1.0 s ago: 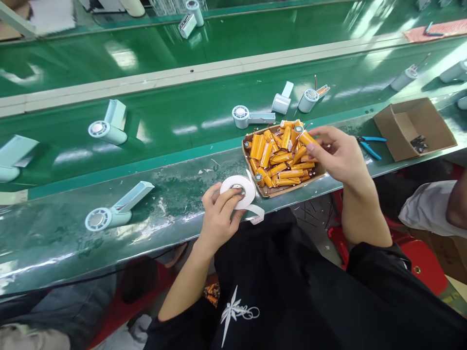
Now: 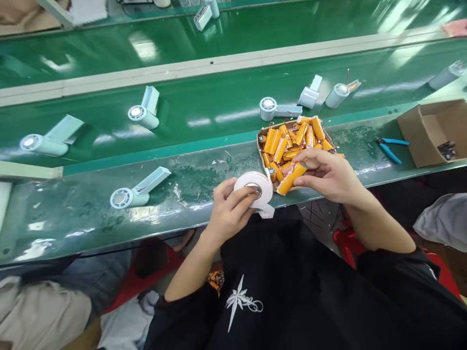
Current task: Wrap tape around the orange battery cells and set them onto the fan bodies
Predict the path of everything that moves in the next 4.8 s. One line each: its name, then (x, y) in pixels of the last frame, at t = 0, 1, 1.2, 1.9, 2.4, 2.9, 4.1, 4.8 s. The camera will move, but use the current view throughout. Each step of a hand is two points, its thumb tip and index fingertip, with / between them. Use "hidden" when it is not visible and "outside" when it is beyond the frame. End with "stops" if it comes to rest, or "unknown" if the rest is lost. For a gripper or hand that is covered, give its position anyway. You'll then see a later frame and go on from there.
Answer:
white tape roll: (253, 190) (243, 192) (254, 194) (246, 199) (260, 203) (295, 234) (211, 188) (211, 188)
orange battery cell: (291, 179) (285, 194) (281, 206) (288, 216) (284, 198) (327, 152) (377, 140) (271, 93)
light blue fan body: (309, 94) (309, 94) (309, 94) (309, 94) (309, 94) (309, 94) (302, 67) (267, 101)
left hand: (251, 201)/(256, 196) (263, 207)/(249, 201) (268, 202)/(255, 204) (261, 214)/(250, 209) (254, 210)/(263, 213) (279, 229)/(288, 225) (279, 90)/(287, 86) (268, 101)/(270, 101)
right hand: (292, 183)/(287, 162) (284, 191)/(270, 172) (277, 200)/(261, 184) (287, 223)/(273, 204) (277, 201)/(271, 184) (335, 155)/(345, 135) (374, 147)/(385, 143) (275, 109)/(274, 101)

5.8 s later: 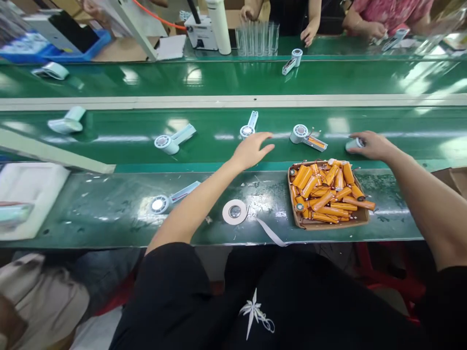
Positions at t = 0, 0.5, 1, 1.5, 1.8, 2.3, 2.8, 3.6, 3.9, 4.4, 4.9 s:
white tape roll: (235, 212) (228, 219) (251, 225) (272, 234) (277, 236) (281, 238) (231, 229) stops
orange battery cell: hidden hidden hidden (313, 225) (315, 242) (330, 236) (353, 220) (387, 195) (314, 140) (306, 147) (304, 150)
light blue fan body: (305, 167) (262, 185) (263, 194) stops
light blue fan body: (249, 127) (249, 127) (249, 127) (249, 127) (249, 127) (249, 127) (249, 127) (289, 140) (292, 146) (298, 147) (300, 145)
left hand: (271, 149)/(272, 139) (234, 227)/(233, 222) (251, 238)/(252, 233) (262, 239)/(273, 239) (262, 241)/(277, 240) (272, 238)/(286, 236) (234, 229)/(235, 218) (284, 149)/(287, 146) (291, 140)/(292, 140) (295, 139)/(296, 140) (298, 140)/(301, 140)

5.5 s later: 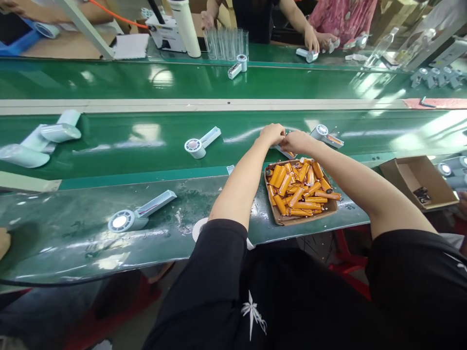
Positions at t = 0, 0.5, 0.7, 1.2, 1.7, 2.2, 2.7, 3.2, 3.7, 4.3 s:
white tape roll: (201, 230) (201, 230) (209, 232) (233, 228) (231, 227) (248, 230) (268, 241) (272, 238) (265, 242) (188, 238)
orange battery cell: (290, 148) (305, 148) stops
orange battery cell: hidden hidden hidden hidden hidden (299, 207) (296, 225) (287, 227) (291, 214) (328, 189)
light blue fan body: (282, 146) (289, 138) (296, 154) stops
left hand: (281, 140)/(284, 140) (276, 143)/(275, 143) (229, 205)/(227, 203) (231, 234)/(234, 226) (227, 233)/(235, 229) (241, 236)/(252, 233) (256, 246)/(265, 247) (262, 246)/(272, 247) (268, 255)/(273, 255) (251, 199)/(233, 191)

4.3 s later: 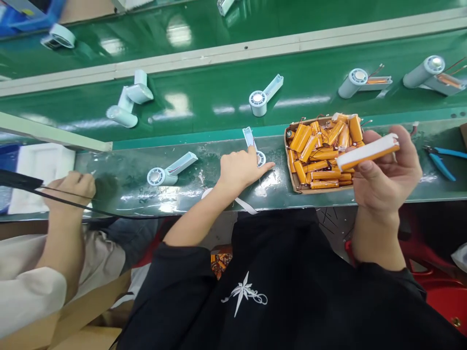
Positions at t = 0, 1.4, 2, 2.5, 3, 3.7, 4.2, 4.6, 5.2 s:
white tape roll: (207, 195) (207, 195) (206, 204) (222, 176) (258, 187) (278, 195) (281, 192) (238, 188) (240, 189)
orange battery cell: (367, 153) hidden (278, 110) stops
orange battery cell: hidden hidden hidden hidden (322, 156) (305, 192) (319, 172) (436, 144) (454, 96)
light blue fan body: (255, 151) (243, 109) (265, 107) stops
light blue fan body: (263, 98) (263, 98) (263, 98) (263, 98) (263, 98) (263, 98) (263, 98) (263, 98) (331, 106)
right hand: (356, 172)/(396, 133) (244, 125)/(245, 116) (326, 195)/(319, 188) (291, 227)/(293, 220) (310, 157)/(305, 148) (294, 188)/(285, 182) (317, 174)/(337, 145) (429, 147)/outside (419, 110)/outside

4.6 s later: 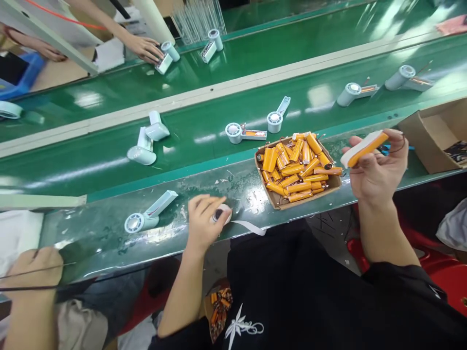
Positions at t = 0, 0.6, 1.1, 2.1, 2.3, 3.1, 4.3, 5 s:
white tape roll: (221, 214) (223, 214) (223, 214) (223, 214) (223, 214) (221, 214) (226, 206) (239, 202)
orange battery cell: (365, 149) (366, 106) (310, 117) (327, 113) (354, 113) stops
light blue fan body: (277, 117) (289, 127) (294, 127) (308, 117) (342, 116) stops
left hand: (229, 200)/(230, 192) (284, 131)/(287, 133) (287, 131)/(290, 133) (308, 113)/(297, 114) unknown
right hand: (361, 152)/(387, 131) (347, 124)/(371, 101) (302, 126)/(301, 117) (326, 122)/(318, 114) (356, 169)/(346, 168) (251, 234)/(242, 220) (284, 237)/(279, 238) (273, 192)/(278, 189)

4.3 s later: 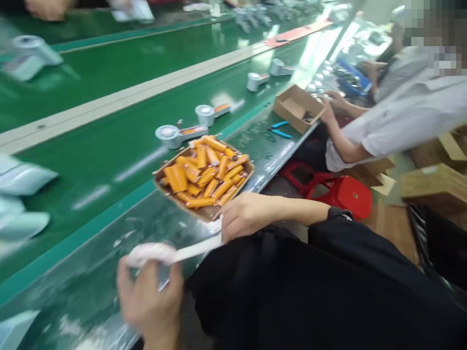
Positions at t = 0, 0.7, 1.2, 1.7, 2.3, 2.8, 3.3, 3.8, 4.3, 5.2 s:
white tape roll: (152, 258) (170, 241) (188, 228) (196, 220) (200, 234) (201, 235) (193, 217) (212, 220) (210, 214) (124, 268)
orange battery cell: hidden hidden (211, 181) (213, 193) (240, 200) (218, 201) (270, 194) (232, 209) (246, 183) (255, 118)
left hand: (176, 258)/(166, 247) (185, 249)/(183, 240) (189, 241)/(198, 230) (190, 237)/(200, 225) (214, 239)/(207, 237) (211, 240)/(216, 237) (202, 225)/(203, 217) (210, 233)/(221, 223) (213, 226)/(221, 214) (130, 242)/(133, 234)
right hand: (230, 241)/(226, 245) (203, 206)/(207, 200) (211, 195)/(201, 181) (216, 202)/(207, 197) (244, 206)/(232, 206) (222, 205)/(213, 198) (271, 202)/(261, 198) (230, 220)/(221, 210) (243, 194)/(240, 175) (252, 125)/(262, 94)

